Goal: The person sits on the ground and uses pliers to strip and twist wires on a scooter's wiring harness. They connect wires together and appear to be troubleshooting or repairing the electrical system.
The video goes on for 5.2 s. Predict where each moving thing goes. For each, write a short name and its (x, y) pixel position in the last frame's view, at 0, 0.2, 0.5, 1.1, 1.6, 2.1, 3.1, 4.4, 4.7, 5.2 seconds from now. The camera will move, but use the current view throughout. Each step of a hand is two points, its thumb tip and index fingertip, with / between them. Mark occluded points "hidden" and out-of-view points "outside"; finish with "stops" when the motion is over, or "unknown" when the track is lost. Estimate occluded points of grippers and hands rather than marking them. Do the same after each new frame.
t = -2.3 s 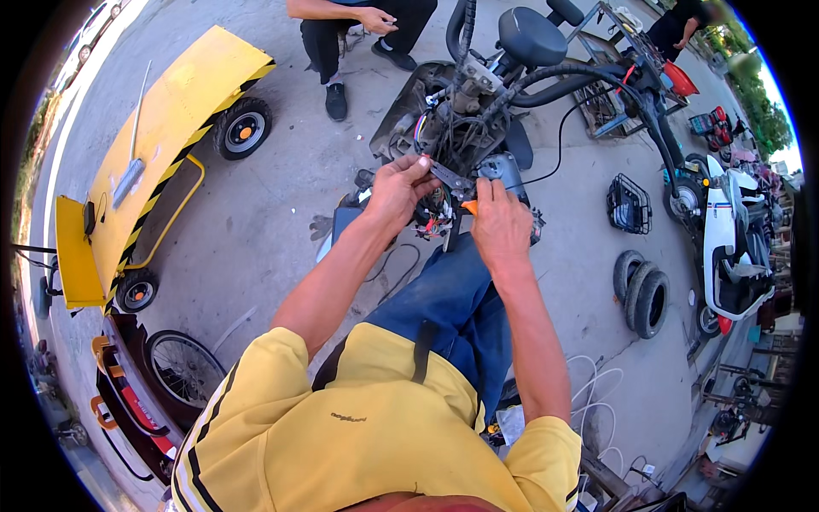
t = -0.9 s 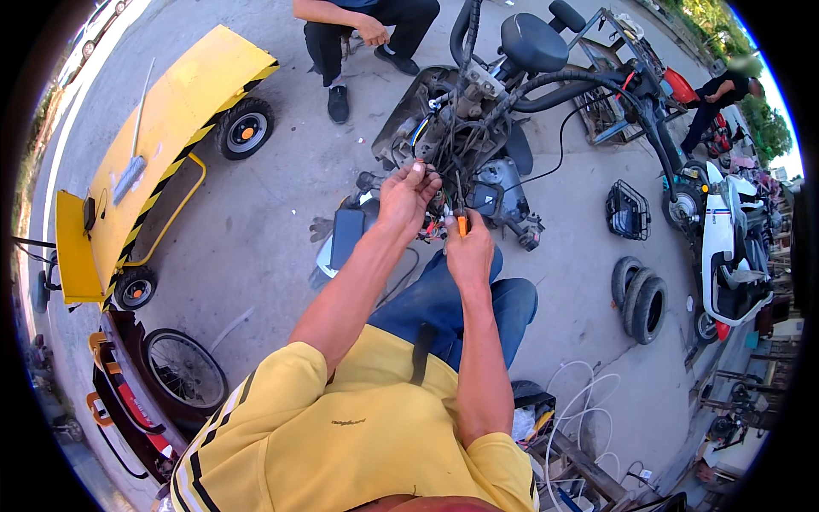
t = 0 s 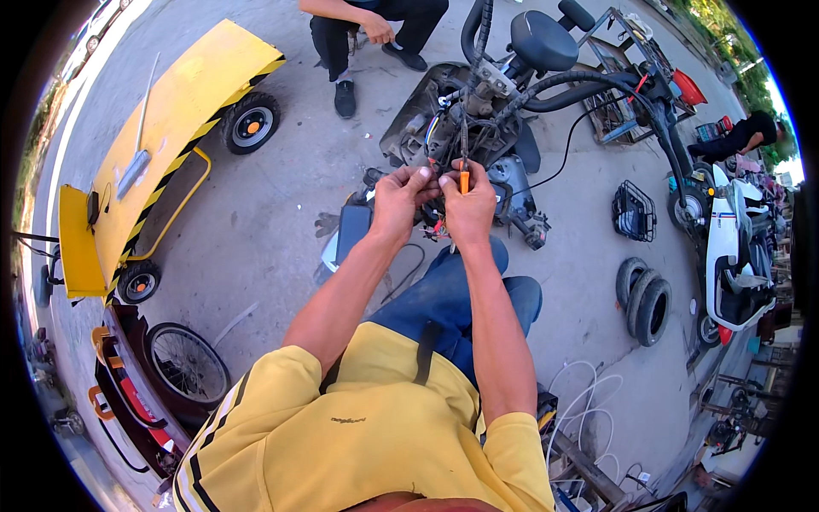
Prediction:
orange-handled pliers: (465, 170) (464, 167) (463, 171) (469, 165) (487, 195) (477, 210) (483, 260) (516, 350) stops
black cable with red wire ends: (434, 172) (434, 172) (434, 173) (433, 170) (421, 174) (406, 171) (417, 162) (405, 167) (418, 165) (418, 168)
left hand: (424, 167)/(430, 170) (425, 173)/(428, 178) (424, 170)/(431, 176) (425, 165)/(429, 178) (414, 167)/(422, 177) (403, 163)/(404, 186) (415, 155)/(414, 165) (403, 157)/(407, 168) (418, 157)/(412, 160) (415, 158)/(417, 161)
right hand: (445, 177)/(455, 165) (447, 176)/(454, 167) (449, 178)/(458, 167) (459, 171)/(471, 156) (472, 197)/(483, 185) (461, 213)/(470, 202) (467, 261)/(481, 248) (505, 349)/(532, 340) (506, 355)/(535, 346) (506, 354)/(535, 346)

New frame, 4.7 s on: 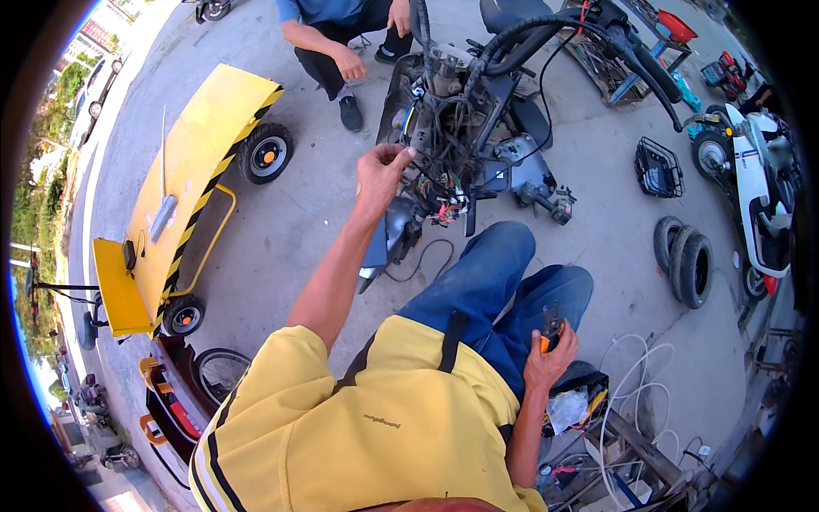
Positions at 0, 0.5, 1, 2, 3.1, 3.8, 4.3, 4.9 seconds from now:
orange-handled pliers: (549, 333) (550, 334) (545, 325) (442, 197) (444, 198) (449, 199) (453, 200) (456, 199)
left hand: (408, 150)/(405, 155) (406, 151)/(410, 155) (399, 160)/(404, 159) (411, 155)/(419, 156) stops
right hand: (538, 334)/(566, 321) (538, 333)/(566, 320) (535, 324)/(561, 309) (431, 197)/(427, 214) (430, 199)/(430, 216) (434, 212)/(443, 221) (448, 206)/(455, 196) (444, 209)/(450, 206)

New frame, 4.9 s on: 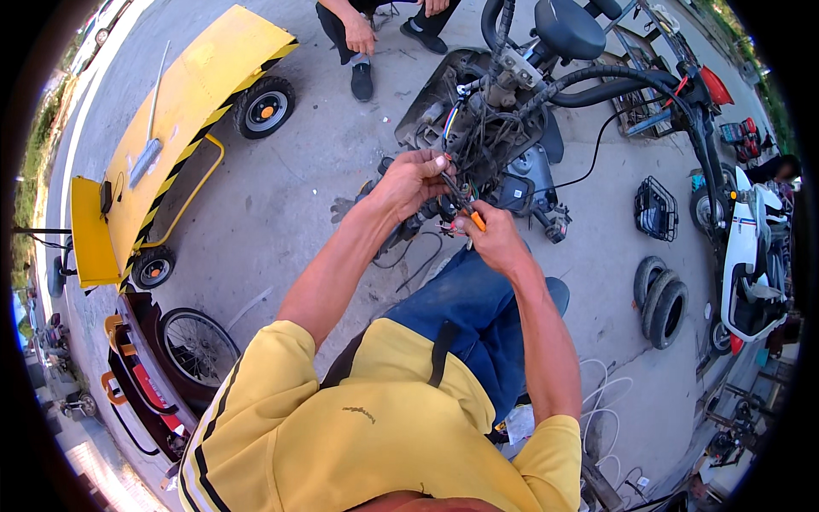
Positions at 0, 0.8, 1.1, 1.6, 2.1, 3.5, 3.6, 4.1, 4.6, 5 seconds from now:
orange-handled pliers: (472, 212) (474, 208) (470, 218) (478, 207) (470, 200) (469, 201) (468, 201) (472, 197) (478, 177) (474, 172)
left hand: (443, 157)/(450, 160) (444, 155)/(450, 158) (445, 157)/(452, 160) (449, 181)/(451, 174) (451, 178)/(456, 175) (451, 162)/(456, 165) (450, 161)/(456, 166) (447, 162)/(453, 161) (444, 164)/(451, 163) (442, 169)/(445, 169)
right hand: (458, 221)/(464, 217) (464, 216)/(471, 212) (460, 230)/(450, 231) (469, 216)/(489, 189) (468, 214)/(487, 181) (466, 213)/(480, 194) (467, 213)/(479, 196) (460, 205)/(464, 203) (459, 179)/(472, 166) (459, 174)/(470, 162)

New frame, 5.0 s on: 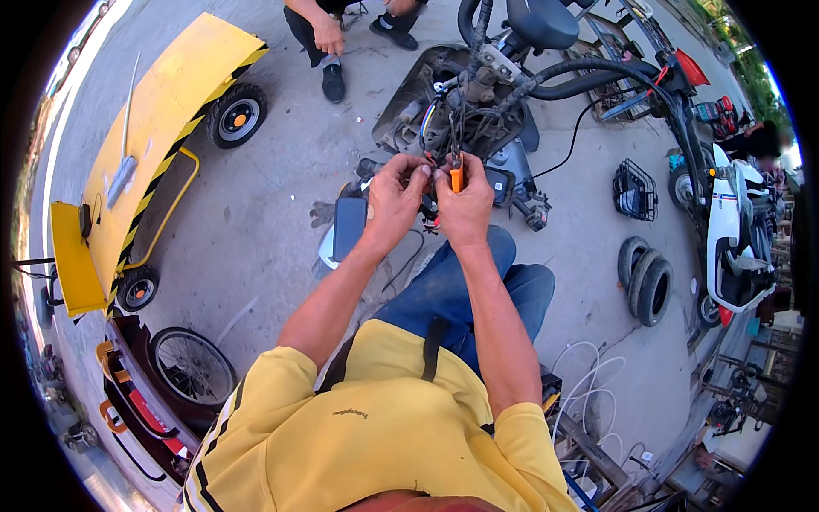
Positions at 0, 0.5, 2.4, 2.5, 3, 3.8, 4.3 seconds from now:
orange-handled pliers: (457, 168) (468, 199) (716, 229) (717, 228) (725, 228) (729, 218) (729, 221)
black cable with red wire ends: (431, 165) (418, 178) (405, 167) (407, 167) (405, 165) (398, 160) (405, 166)
left hand: (425, 167)/(428, 167) (409, 163)/(414, 166) (402, 156)/(404, 155) (402, 156)/(404, 156) (403, 152)/(404, 161) (398, 148)/(400, 160) (404, 154)/(401, 156)
right hand: (442, 171)/(452, 158) (454, 199)/(465, 190) (719, 218)/(712, 214) (720, 217)/(713, 213) (725, 215)/(719, 211) (732, 208)/(727, 205) (731, 211)/(724, 206)

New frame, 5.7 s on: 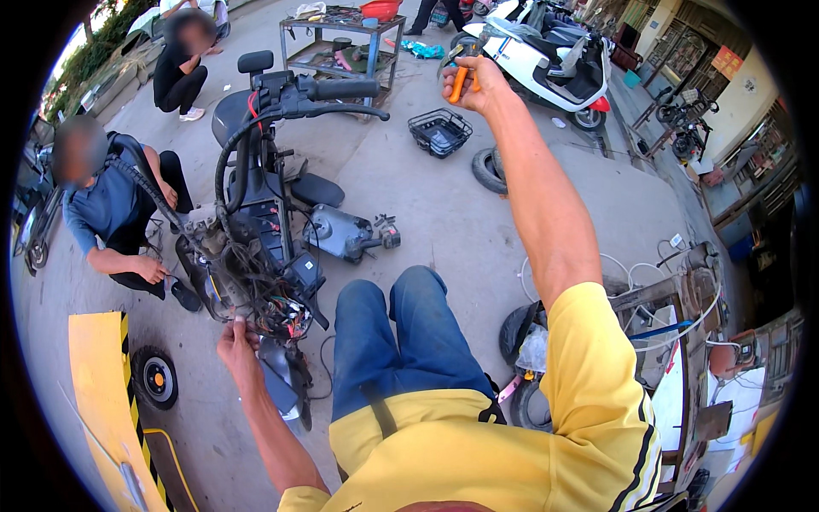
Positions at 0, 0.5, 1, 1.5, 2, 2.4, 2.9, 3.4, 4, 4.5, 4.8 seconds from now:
orange-handled pliers: (466, 68) (464, 56) (449, 129) (313, 319) (288, 320) (288, 319) (290, 320) (282, 332) (278, 340) (282, 344) (286, 347)
left hand: (236, 316)/(247, 325) (236, 318)/(238, 319) (240, 319)/(242, 315) (246, 318)/(244, 315) (248, 316)/(240, 315) (245, 314)/(242, 314) (242, 305)/(250, 307) (238, 310)/(244, 307) (234, 311)/(244, 309) (231, 310)/(239, 307) (226, 310)/(234, 306)
right hand: (456, 61)/(445, 70) (460, 48)/(447, 56) (439, 131)/(435, 139) (313, 325)/(314, 313) (292, 329)/(295, 319) (295, 326)/(297, 316) (294, 328)/(295, 318) (291, 337)/(295, 329) (295, 344)/(295, 333) (299, 347)/(300, 335) (301, 347)/(303, 336)

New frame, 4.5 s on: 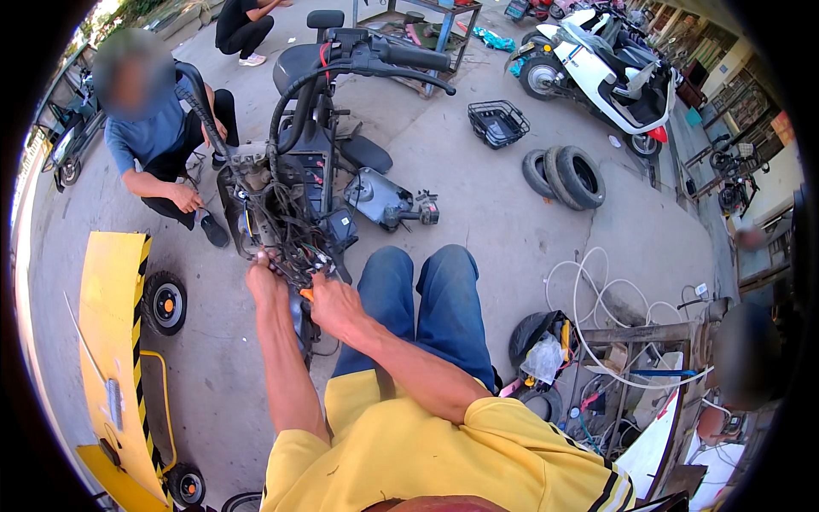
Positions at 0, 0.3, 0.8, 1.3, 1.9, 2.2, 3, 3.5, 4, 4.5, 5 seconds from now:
orange-handled pliers: (302, 291) (306, 295) (306, 287) (320, 279) (318, 261) (357, 260) (390, 299) (387, 297) (398, 293) stops
left hand: (259, 249)/(268, 247) (254, 248)/(263, 246) (255, 264)/(259, 266) (273, 262)/(269, 260) (273, 253)/(271, 249) (253, 265)/(256, 263) (299, 288)/(295, 283) (302, 275)/(297, 277) (297, 280)/(297, 282) (320, 292)/(310, 286) (305, 292)/(309, 292)
right hand: (318, 297)/(322, 286) (320, 298)/(324, 288) (323, 292)/(327, 283) (319, 288)/(327, 283) (322, 273)/(322, 249) (348, 273)/(351, 263) (377, 300)/(374, 301) (374, 301)/(371, 301) (384, 295)/(381, 297) stops

